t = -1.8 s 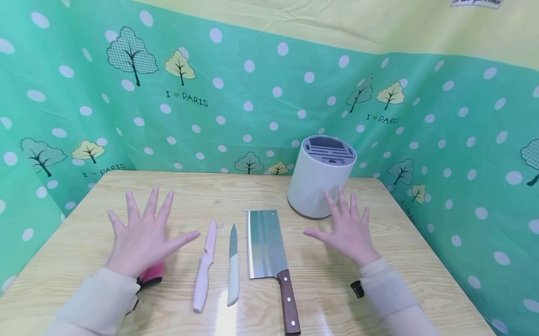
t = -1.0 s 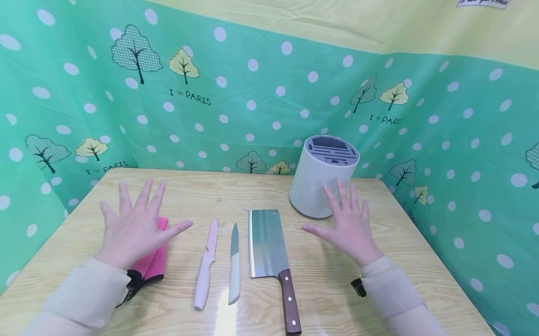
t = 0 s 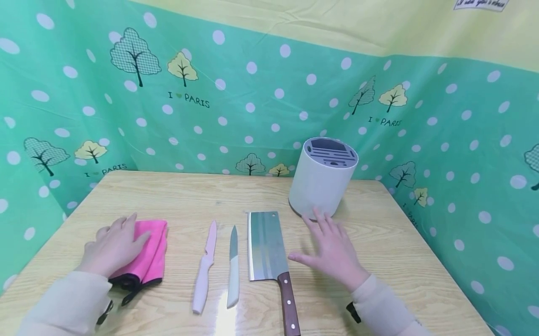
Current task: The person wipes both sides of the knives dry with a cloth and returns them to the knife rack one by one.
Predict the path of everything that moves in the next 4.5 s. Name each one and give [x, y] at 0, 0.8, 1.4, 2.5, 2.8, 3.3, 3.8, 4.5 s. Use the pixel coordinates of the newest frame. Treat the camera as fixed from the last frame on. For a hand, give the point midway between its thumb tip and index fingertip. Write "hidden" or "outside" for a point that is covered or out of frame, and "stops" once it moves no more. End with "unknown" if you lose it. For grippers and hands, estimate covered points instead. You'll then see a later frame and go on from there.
pink cloth with black trim: [146, 253] [146, 253] [148, 253] [144, 256] [143, 256] [147, 253] [150, 249] [161, 236]
steel cleaver with brown handle: [270, 259] [270, 259] [270, 259] [272, 259] [274, 256] [277, 254] [280, 250] [283, 244]
left hand: [136, 223] [125, 229] [128, 231] [128, 235] [129, 238] [130, 241] [132, 231] [143, 217]
right hand: [295, 235] [283, 269] [282, 290] [286, 291] [293, 287] [298, 281] [302, 272] [307, 265]

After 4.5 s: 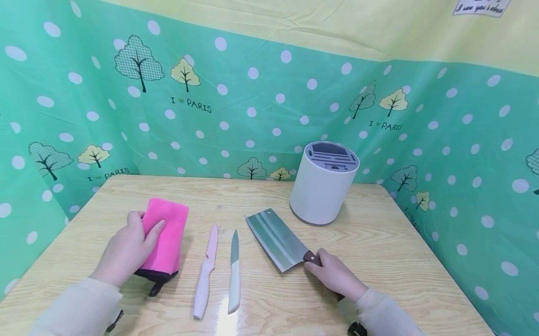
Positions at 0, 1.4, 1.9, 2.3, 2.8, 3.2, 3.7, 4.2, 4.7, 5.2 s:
pink cloth with black trim: [163, 238] [218, 223] [240, 236] [256, 249] [259, 256] stops
steel cleaver with brown handle: [285, 247] [277, 240] [270, 250] [259, 244] [259, 248] stops
left hand: [145, 221] [215, 203] [239, 215] [256, 229] [261, 238] [259, 239] [259, 233] [267, 242] [268, 251] [270, 253]
right hand: [309, 269] [296, 257] [284, 261] [280, 263] [275, 263] stops

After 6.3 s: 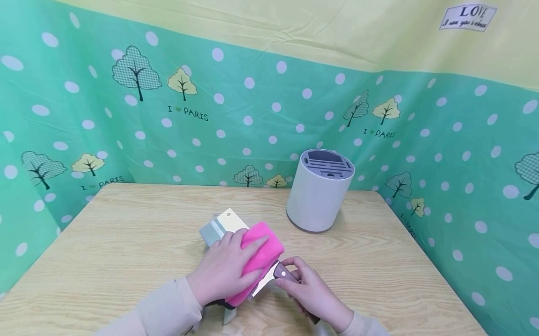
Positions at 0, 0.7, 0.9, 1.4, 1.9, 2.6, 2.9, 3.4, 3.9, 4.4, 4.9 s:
pink cloth with black trim: [252, 261] [239, 249] [236, 247] [231, 246] [221, 244] [204, 239] [201, 236] [203, 239] [208, 242] [211, 245] [218, 247]
steel cleaver with brown handle: [258, 261] [258, 264] [259, 264] [258, 264] [260, 267] [259, 266] [259, 265] [257, 267] [256, 268] [253, 269] [249, 269]
left hand: [261, 256] [247, 242] [243, 240] [238, 238] [228, 235] [209, 227] [205, 225] [207, 229] [211, 233] [215, 237] [222, 240]
right hand: [274, 276] [275, 274] [276, 275] [278, 279] [286, 277] [285, 273] [286, 274] [286, 275] [285, 277] [281, 278] [278, 277]

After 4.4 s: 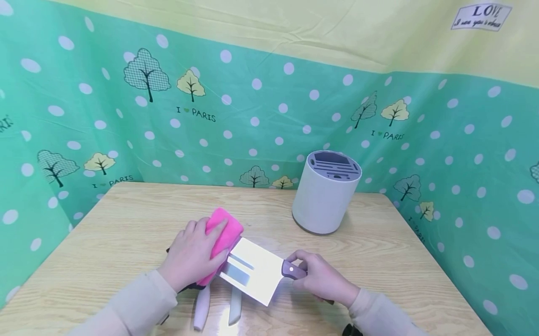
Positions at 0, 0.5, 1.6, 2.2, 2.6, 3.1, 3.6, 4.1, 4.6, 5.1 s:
pink cloth with black trim: [217, 245] [223, 247] [241, 257] [248, 262] [249, 263] [249, 262] [247, 261] [243, 259] [237, 256] [232, 253]
steel cleaver with brown handle: [259, 270] [255, 270] [248, 266] [245, 264] [246, 263] [247, 262] [247, 264] [249, 265] [250, 268] [252, 269]
left hand: [221, 237] [228, 240] [246, 254] [253, 261] [254, 262] [255, 260] [253, 259] [248, 255] [243, 252] [238, 247]
right hand: [286, 279] [283, 278] [275, 277] [274, 277] [273, 278] [274, 277] [274, 278] stops

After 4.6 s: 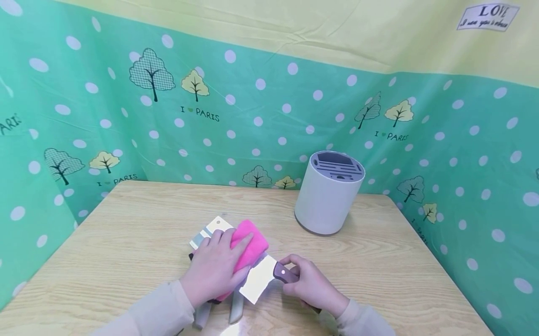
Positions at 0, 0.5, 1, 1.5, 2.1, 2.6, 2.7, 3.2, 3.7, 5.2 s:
pink cloth with black trim: [240, 256] [234, 252] [226, 247] [219, 244] [212, 238] [207, 234] [206, 234] [202, 235] stops
steel cleaver with brown handle: [253, 267] [254, 268] [255, 268] [256, 269] [258, 268] [258, 267] [258, 266] [259, 264] [260, 262] [266, 247]
left hand: [246, 252] [240, 246] [232, 240] [225, 235] [216, 229] [210, 224] [209, 224] [204, 221] [201, 220] [198, 222]
right hand: [278, 281] [279, 281] [280, 282] [280, 282] [281, 282] [282, 280] [282, 280] [285, 279] [287, 279] [291, 269]

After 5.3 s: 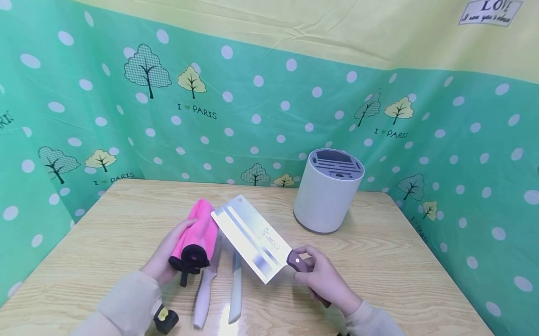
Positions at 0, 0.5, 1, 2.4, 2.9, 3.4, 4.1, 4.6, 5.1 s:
pink cloth with black trim: [196, 237] [200, 242] [211, 246] hidden [241, 271] [241, 272] [243, 271] stops
steel cleaver with brown handle: [265, 246] [265, 243] [262, 239] [246, 237] [245, 239] [247, 241] [250, 240] [254, 239] [256, 241]
left hand: [195, 221] [206, 231] [209, 234] unknown
right hand: [291, 268] [291, 265] [288, 263] [272, 261] [269, 265] [269, 268] [271, 266] [275, 263] [277, 265]

